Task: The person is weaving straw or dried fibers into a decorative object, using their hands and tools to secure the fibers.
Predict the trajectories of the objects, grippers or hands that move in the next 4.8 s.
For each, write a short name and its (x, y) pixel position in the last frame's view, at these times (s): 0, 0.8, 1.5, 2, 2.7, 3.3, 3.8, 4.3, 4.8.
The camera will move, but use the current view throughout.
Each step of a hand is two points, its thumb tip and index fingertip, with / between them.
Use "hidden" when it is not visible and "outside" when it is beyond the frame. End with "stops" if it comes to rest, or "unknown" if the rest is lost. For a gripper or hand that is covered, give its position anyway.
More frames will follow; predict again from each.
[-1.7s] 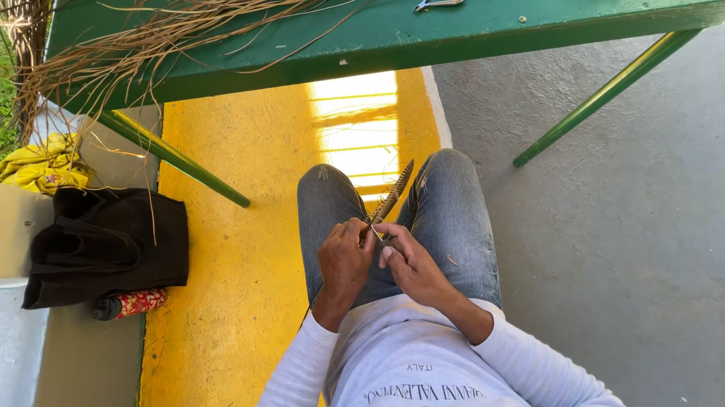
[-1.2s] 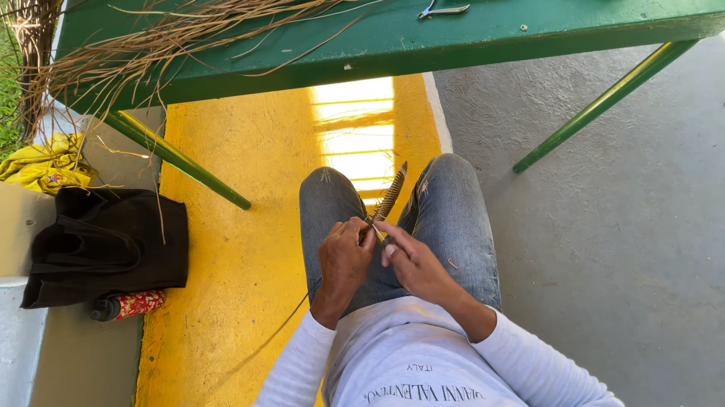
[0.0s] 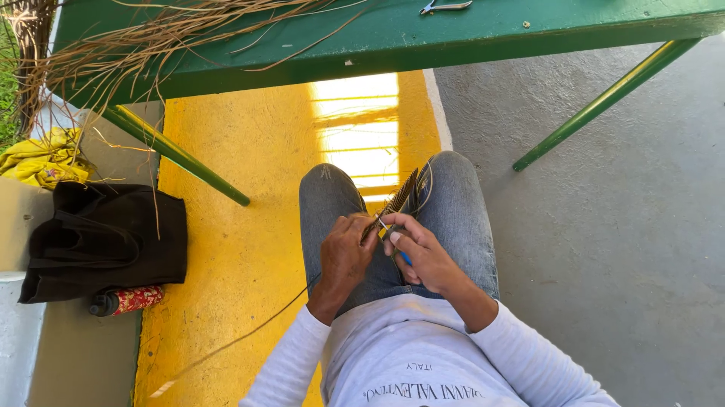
woven straw piece: (393, 207) (394, 208) (395, 210) (394, 212) (375, 240) (377, 237) (383, 226) stops
small awl with blue-marked handle: (397, 245) (389, 242) (390, 244) (390, 243) (405, 244) (405, 240) (397, 234) (452, 192) (404, 204)
thin pale straw strand: (428, 187) (425, 187) (400, 218) (441, 187) (434, 264) (446, 251) (411, 216) (404, 204) (394, 217)
left hand: (376, 229)/(372, 221) (374, 230)/(365, 233) (378, 238)/(370, 234) (377, 237)/(370, 232) (363, 268)/(353, 253) (354, 252)/(356, 243) (364, 223)/(363, 219) (363, 226)/(360, 218) (362, 231)/(360, 222)
right hand: (394, 239)/(383, 224) (389, 249)/(378, 223) (393, 251)/(379, 233) (390, 250)/(383, 229) (385, 250)/(381, 241) (386, 245)/(381, 241) (374, 231)/(376, 215) (419, 176)/(436, 151) (380, 200)/(377, 197)

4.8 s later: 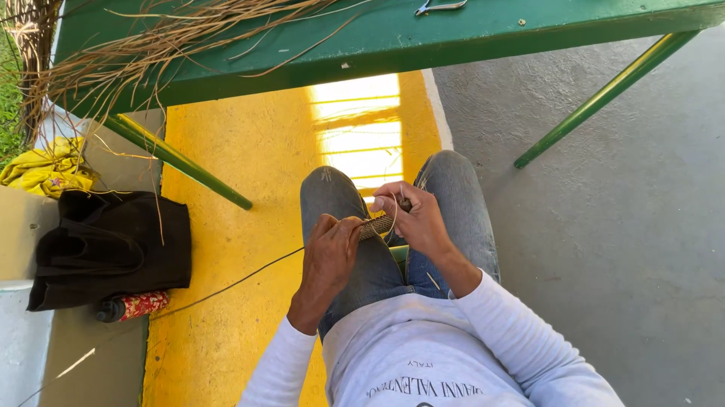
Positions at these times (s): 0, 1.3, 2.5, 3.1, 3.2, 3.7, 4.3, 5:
small awl with blue-marked handle: (403, 203) (400, 209) (395, 215) (406, 215) (400, 233) (386, 195) (407, 214) (441, 243)
thin pale straw strand: (394, 216) (394, 222) (391, 223) (383, 204) (382, 212) (371, 210) (360, 189) (383, 227)
left hand: (362, 231)/(360, 222) (363, 234)/(361, 226) (363, 235)/(361, 227) (362, 226)/(361, 216) (362, 224)/(361, 216) (362, 226)/(366, 214) (354, 215)/(360, 203) (359, 222)/(364, 209)
right hand: (379, 199)/(376, 197) (375, 207)/(373, 206) (370, 218)/(368, 225) (386, 207)/(385, 194) (380, 227)/(383, 212) (369, 204)/(368, 204) (364, 219)/(363, 210) (411, 234)/(408, 229)

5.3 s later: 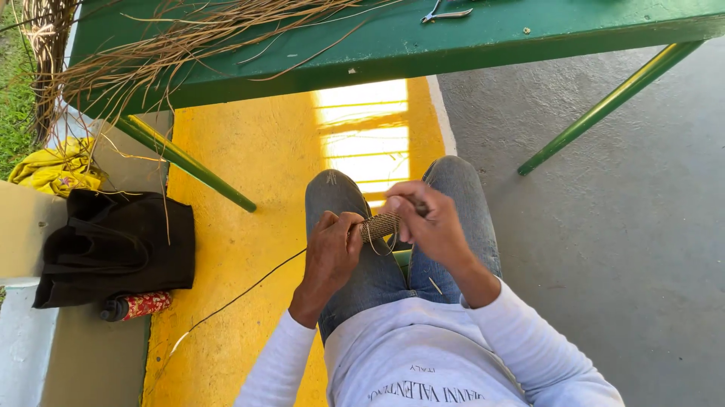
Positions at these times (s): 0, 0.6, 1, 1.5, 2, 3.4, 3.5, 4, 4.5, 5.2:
small awl with blue-marked handle: (420, 208) (398, 214) (399, 212) (406, 222) (409, 240) (396, 211) (396, 212) (400, 233) (384, 203) hidden
thin pale straw strand: (385, 251) (392, 229) (393, 215) (394, 218) (376, 222) (387, 222) (387, 224) (374, 218) (369, 216) (361, 208)
right hand: (395, 201)/(389, 196) (374, 212)/(373, 208) (375, 210)/(369, 217) (388, 216)/(390, 210) (386, 230)/(386, 228) (371, 209)/(368, 205) (371, 211)/(367, 208) (382, 227)/(380, 216) (364, 210)/(363, 206) (370, 228)/(365, 221)

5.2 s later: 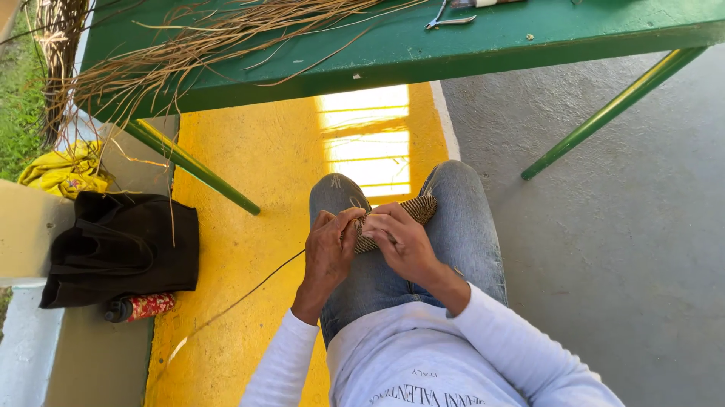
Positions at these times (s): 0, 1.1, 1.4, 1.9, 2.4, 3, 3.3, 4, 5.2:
woven straw piece: (374, 232) (374, 234) (376, 235) (378, 238) (381, 236) (385, 243) (389, 235) (386, 230) (369, 217)
small awl with blue-marked handle: hidden (395, 214) (397, 218) (398, 220) (404, 227) (417, 248) (418, 248) (411, 248) (407, 220)
thin pale straw strand: (361, 210) (373, 222) (384, 225) (387, 229) (392, 233) (405, 252) (403, 251) (393, 250) (372, 190)
left hand: (356, 224)/(361, 209) (357, 238)/(357, 223) (362, 238)/(358, 220) (366, 239)/(363, 220) (371, 242)/(372, 222) (368, 258)/(363, 257) (377, 260)/(360, 250) (376, 252)/(358, 265) (356, 211)/(355, 205)
right hand: (370, 230)/(366, 223) (373, 209)/(367, 203) (373, 213)/(371, 210) (375, 218)/(373, 216) (382, 223)/(373, 229) (397, 252)/(395, 246) (399, 248)/(395, 243) (389, 247)/(386, 241) (368, 215)/(369, 204)

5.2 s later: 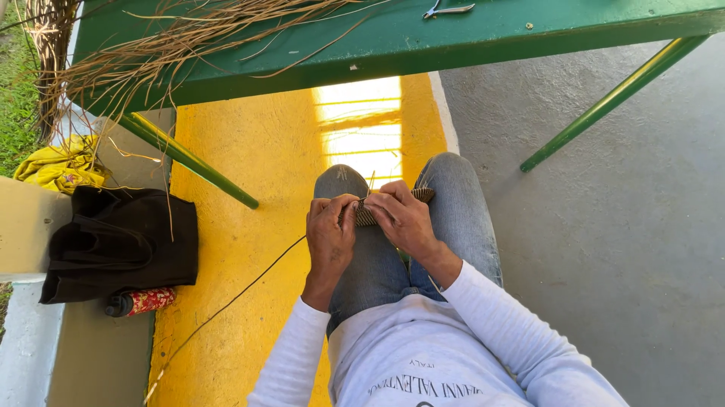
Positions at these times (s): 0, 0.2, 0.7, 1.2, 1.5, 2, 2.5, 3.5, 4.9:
woven straw piece: (369, 211) (370, 212) (388, 211) (385, 216) (384, 217) (382, 216) (386, 219) (376, 221) (378, 224)
small awl with blue-marked handle: (407, 214) (406, 209) (434, 212) (418, 194) (414, 198) (415, 206) (405, 194) (417, 213) (401, 200)
thin pale straw strand: (372, 184) (376, 200) (411, 201) (402, 196) (397, 203) (383, 195) (380, 202) (381, 207) (385, 207)
left hand: (355, 206)/(355, 199) (355, 205)/(353, 200) (373, 203)/(369, 199) (374, 209)/(372, 202) (373, 210)/(373, 202) (368, 209)/(369, 200) (372, 212)/(374, 204) (363, 211)/(372, 197) (361, 216)/(363, 190)
right hand: (368, 209)/(369, 198) (383, 198)/(381, 193) (420, 179)/(420, 171) (392, 184)/(390, 181) (388, 191)/(385, 190) (395, 201)/(391, 190) (382, 193)/(382, 191) (394, 202)/(390, 200) (377, 199)/(373, 195)

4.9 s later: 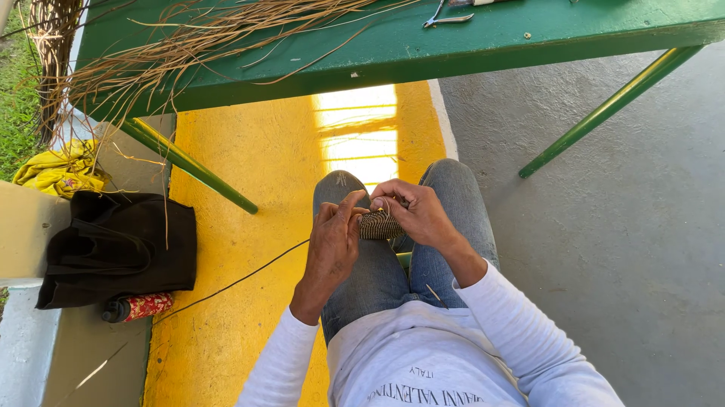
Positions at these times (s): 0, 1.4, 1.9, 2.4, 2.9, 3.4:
small awl with blue-marked handle: (401, 202) (398, 207) (397, 208) (400, 210) (423, 244) (420, 247)
thin pale straw strand: (385, 209) (386, 215) (384, 215) (384, 218) (396, 244) (394, 246)
left hand: (362, 219)/(363, 192) (367, 226)/(366, 199) (368, 226)/(366, 199) (369, 227)/(366, 213) (380, 250)/(365, 245) (382, 249)/(363, 255)
right hand: (378, 201)/(374, 197) (375, 209)/(372, 212) (373, 210)/(371, 214) (376, 212)/(370, 211) (399, 244)/(400, 237) (397, 244)/(395, 237)

